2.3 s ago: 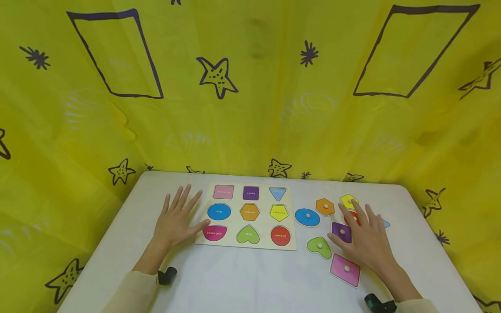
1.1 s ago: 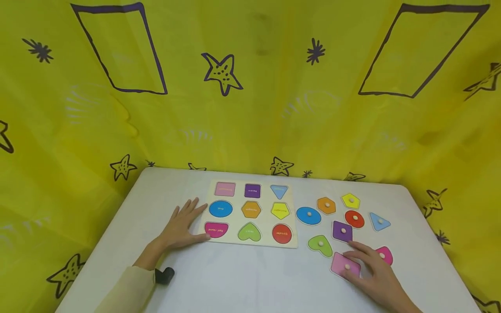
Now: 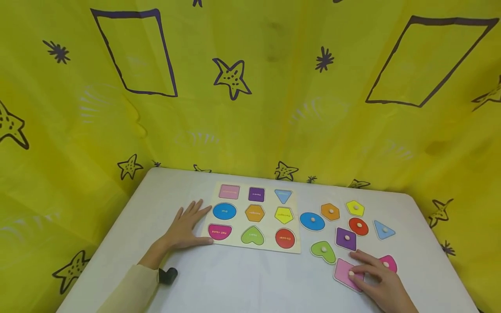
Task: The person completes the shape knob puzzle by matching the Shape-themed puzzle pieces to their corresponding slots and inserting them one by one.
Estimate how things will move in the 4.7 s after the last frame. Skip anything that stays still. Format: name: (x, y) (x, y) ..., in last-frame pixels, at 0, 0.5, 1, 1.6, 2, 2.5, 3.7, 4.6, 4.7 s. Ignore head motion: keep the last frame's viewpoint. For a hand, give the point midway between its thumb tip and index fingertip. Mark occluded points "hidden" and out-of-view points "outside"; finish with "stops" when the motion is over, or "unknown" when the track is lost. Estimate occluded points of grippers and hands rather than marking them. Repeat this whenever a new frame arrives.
pink rectangle puzzle piece: (349, 275) (352, 244) (324, 213) (293, 196) (269, 189) (244, 191) (229, 192) stops
right hand: (350, 275) (355, 245) (327, 212) (297, 195) (273, 189) (248, 190) (232, 191) (237, 191) (238, 191)

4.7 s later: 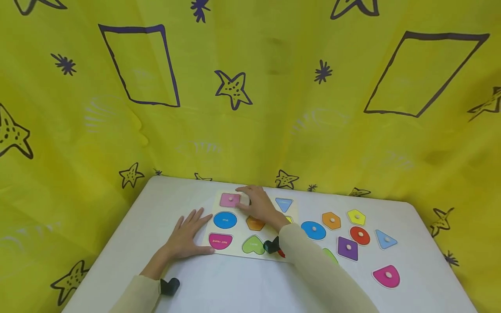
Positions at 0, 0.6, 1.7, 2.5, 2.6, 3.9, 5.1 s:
purple square puzzle piece: (348, 249) (348, 249) (348, 249) (348, 246) (348, 246) (332, 211) (268, 197)
right hand: (239, 199) (279, 205) (348, 243) (353, 248) (353, 248) (337, 210) (273, 197)

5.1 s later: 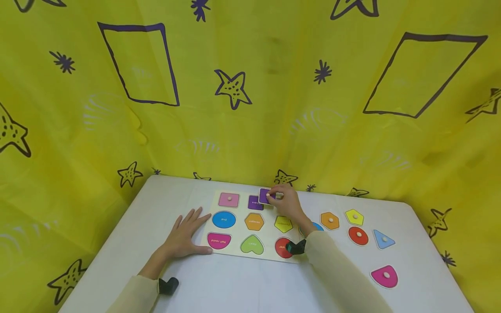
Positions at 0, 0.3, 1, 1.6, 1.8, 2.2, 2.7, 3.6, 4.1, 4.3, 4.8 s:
purple square puzzle piece: (267, 197) (258, 200) stops
right hand: (271, 197) (262, 200) (260, 202) (259, 202) (260, 202) (259, 203) (267, 203) (321, 213) (364, 222) (376, 228) (387, 234)

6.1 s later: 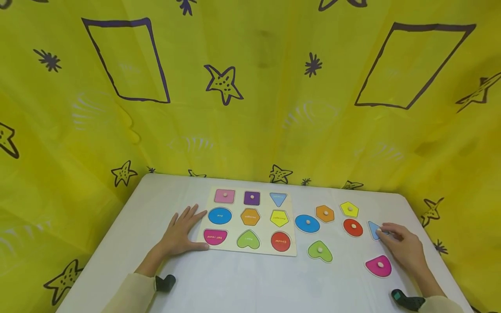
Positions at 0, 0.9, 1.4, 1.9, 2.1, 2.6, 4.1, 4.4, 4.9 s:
light blue triangle puzzle piece: (377, 230) (368, 206) (342, 193) (320, 189) (308, 189) (288, 193) (278, 198) stops
right hand: (385, 229) (375, 205) (349, 193) (327, 189) (315, 189) (293, 193) (283, 198) stops

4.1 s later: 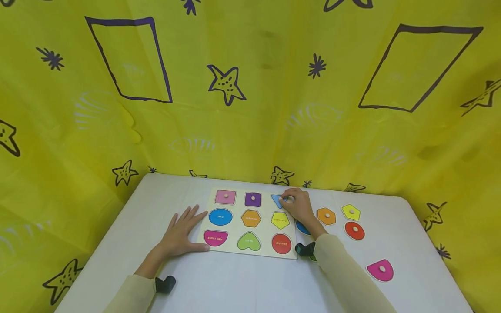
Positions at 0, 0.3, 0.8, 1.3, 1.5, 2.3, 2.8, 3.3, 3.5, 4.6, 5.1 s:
blue oval puzzle piece: (305, 227) (305, 227) (305, 227) (305, 227) (305, 227) (305, 227) (309, 226) (309, 226) (309, 226) (284, 208) (258, 204)
right hand: (284, 200) (284, 200) (284, 200) (293, 201) (298, 206) (312, 223) (312, 225) (313, 225) (313, 225) (288, 209) (262, 205)

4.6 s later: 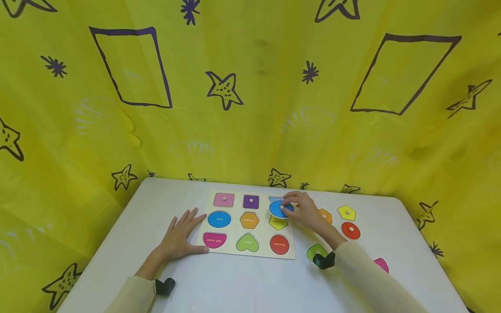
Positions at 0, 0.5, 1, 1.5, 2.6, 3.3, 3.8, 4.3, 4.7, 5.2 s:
blue oval puzzle piece: (281, 209) (256, 206) (236, 211) (221, 217) stops
right hand: (285, 210) (260, 206) (239, 211) (225, 217) (222, 219) (227, 214) (251, 216) (283, 212) (318, 208) (324, 215)

